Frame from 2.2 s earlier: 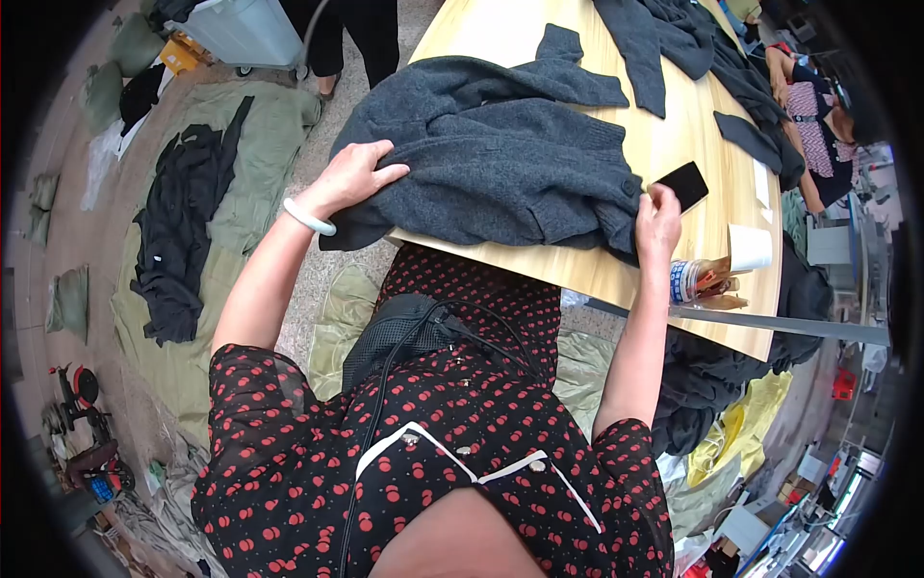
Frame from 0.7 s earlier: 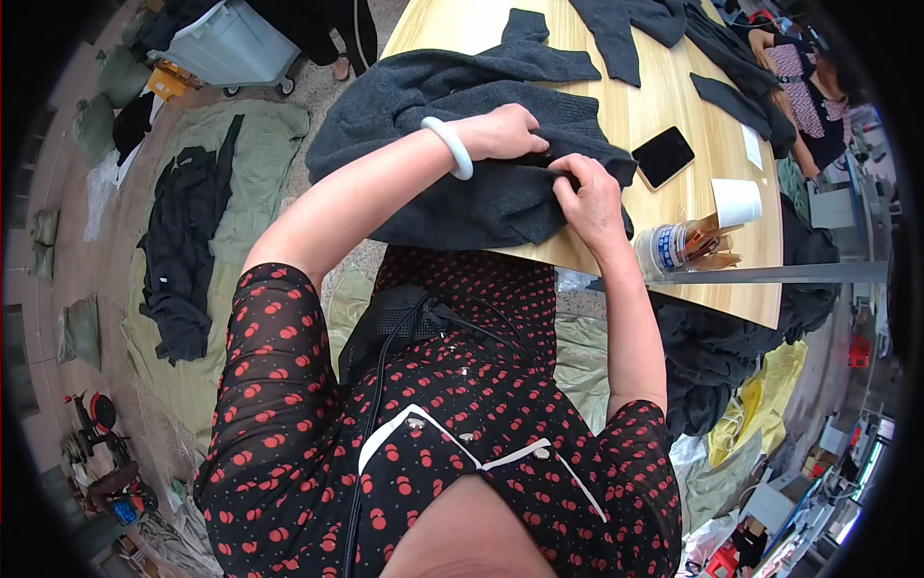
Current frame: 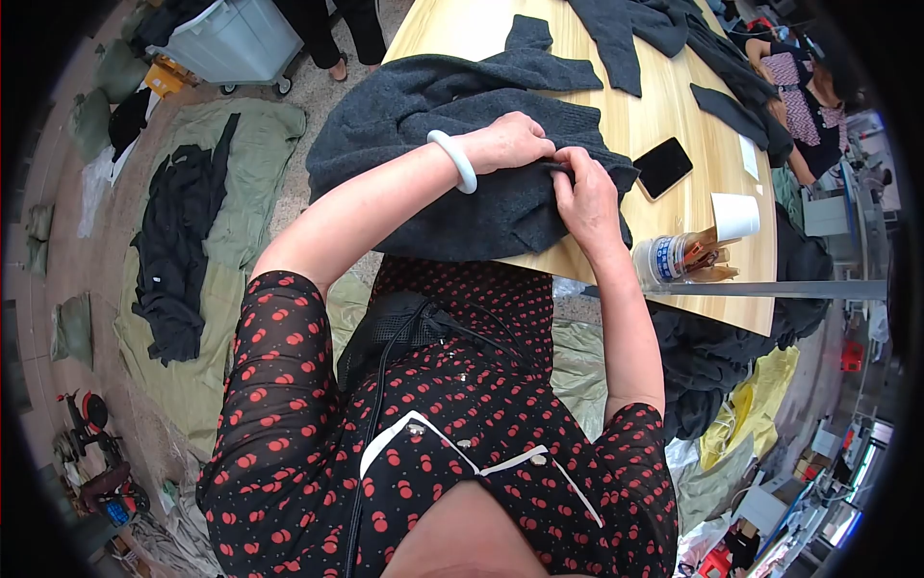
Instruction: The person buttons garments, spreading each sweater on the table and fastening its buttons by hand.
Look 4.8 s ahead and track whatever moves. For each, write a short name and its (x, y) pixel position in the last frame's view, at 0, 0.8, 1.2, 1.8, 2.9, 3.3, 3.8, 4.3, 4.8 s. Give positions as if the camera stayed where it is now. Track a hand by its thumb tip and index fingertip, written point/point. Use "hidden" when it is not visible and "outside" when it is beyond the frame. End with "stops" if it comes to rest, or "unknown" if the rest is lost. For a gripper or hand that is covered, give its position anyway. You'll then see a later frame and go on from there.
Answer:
dark grey buttoned cardigan: (465, 156) (466, 155) (463, 156) (453, 163) (439, 164) (447, 156) (445, 155) (440, 154) (422, 163)
left hand: (550, 150)/(541, 159) (548, 169)/(532, 158) (540, 162)/(531, 157) (486, 149)/(472, 147) (477, 159)/(464, 157) (480, 155)/(465, 166) (470, 171)/(459, 162) (477, 168)/(468, 161) (375, 174)/(372, 151)
right hand: (561, 172)/(561, 160) (567, 169)/(567, 157) (566, 173)/(565, 157) (557, 158)/(560, 151) (496, 185)/(491, 179) (496, 170)/(495, 152) (493, 172)/(492, 157) (509, 167)/(505, 158) (464, 141)/(469, 132)

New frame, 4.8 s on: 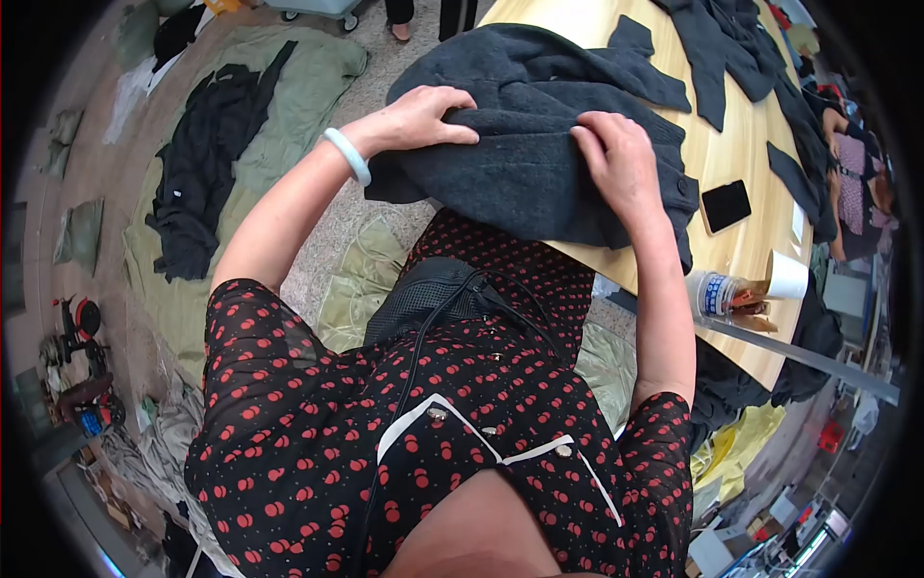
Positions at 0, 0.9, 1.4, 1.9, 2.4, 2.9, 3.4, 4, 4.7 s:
dark grey buttoned cardigan: (527, 137) (526, 137) (537, 121) (545, 129) (535, 134) (536, 134) (267, 83) (204, 126) (204, 126)
dark grey buttoned cardigan: (729, 46) (729, 46) (729, 46) (729, 46) (729, 46) (729, 46) (729, 46) (753, 47) (702, 69)
left hand: (472, 134)/(470, 108) (497, 119)/(492, 117) (493, 134)/(485, 137) (490, 155)/(480, 138) (488, 146)/(494, 137) (478, 193)/(472, 168) (116, 32)/(133, 24) outside (582, 135)/(580, 126)
right hand: (580, 130)/(586, 123) (517, 151)/(511, 142) (514, 149)/(509, 131) (519, 154)/(523, 153) (527, 150)/(520, 145) (603, 118)/(604, 106) (656, 111)/(670, 103) (609, 68)/(609, 65) (627, 50)/(671, 63)

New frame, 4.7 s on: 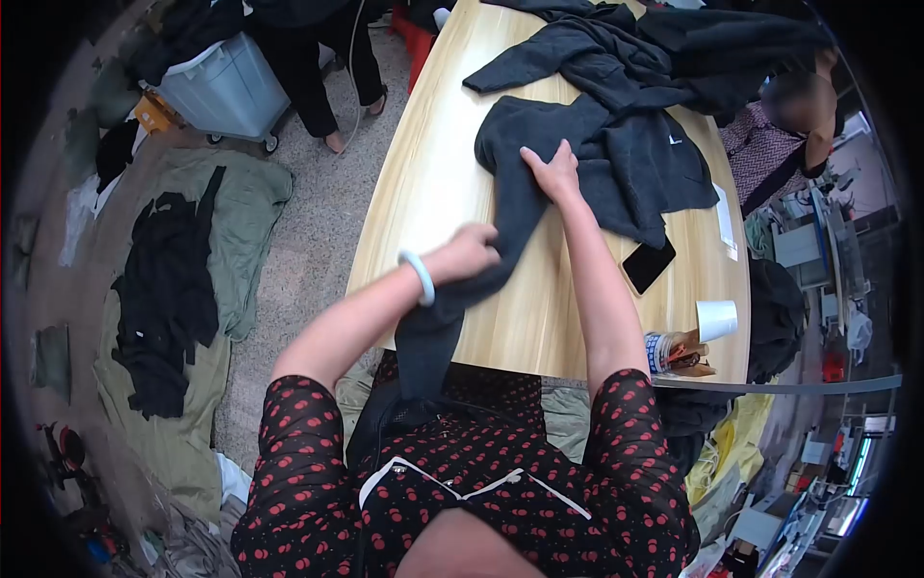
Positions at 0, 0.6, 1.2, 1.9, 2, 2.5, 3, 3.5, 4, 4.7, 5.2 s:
dark grey buttoned cardigan: (592, 166) (546, 197) (510, 298) (579, 329) (629, 326) (541, 243) (495, 297) (521, 237) (507, 252) (490, 271) (509, 285)
left hand: (494, 257)/(491, 248) (424, 115)/(450, 148) (519, 257)/(514, 253) (635, 201)/(679, 150) (695, 207)/(750, 172) (527, 29)/(536, 0) (428, 187)/(417, 165) (473, 63)/(468, 64) unknown
right hand: (522, 150)/(567, 143) (527, 197)/(505, 165) (544, 184)/(533, 194) (687, 326)/(716, 263) (738, 369)/(772, 290) (690, 157)/(702, 140) (524, 277)/(540, 243) (613, 243)/(607, 212) unknown

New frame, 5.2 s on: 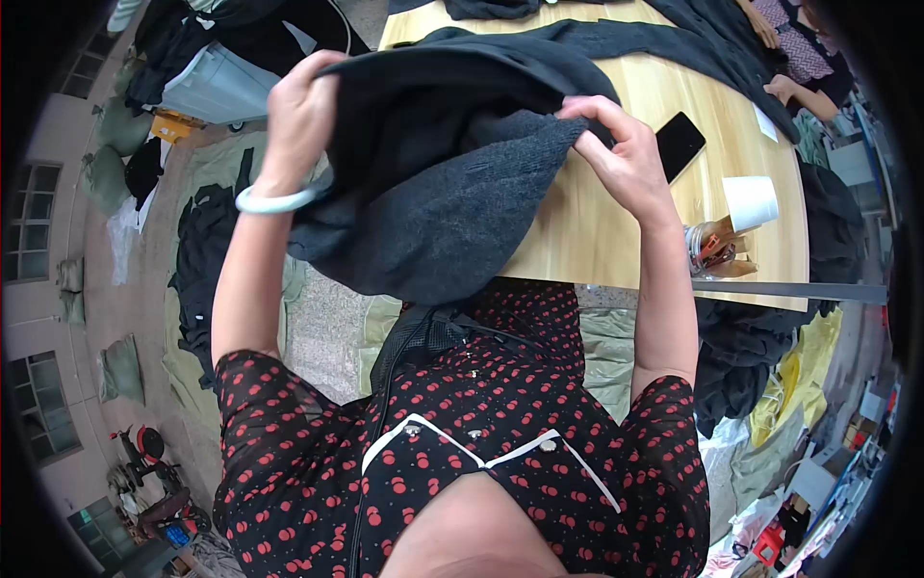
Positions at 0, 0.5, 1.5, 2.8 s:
dark grey buttoned cardigan: (440, 166) (420, 170) (426, 166) (443, 185)
left hand: (332, 83)/(352, 70) (512, 173)/(520, 154) outside (548, 121)/(535, 116)
right hand: (575, 137)/(563, 122) (492, 212)/(493, 196) (606, 46)/(597, 26) (584, 176)/(576, 162)

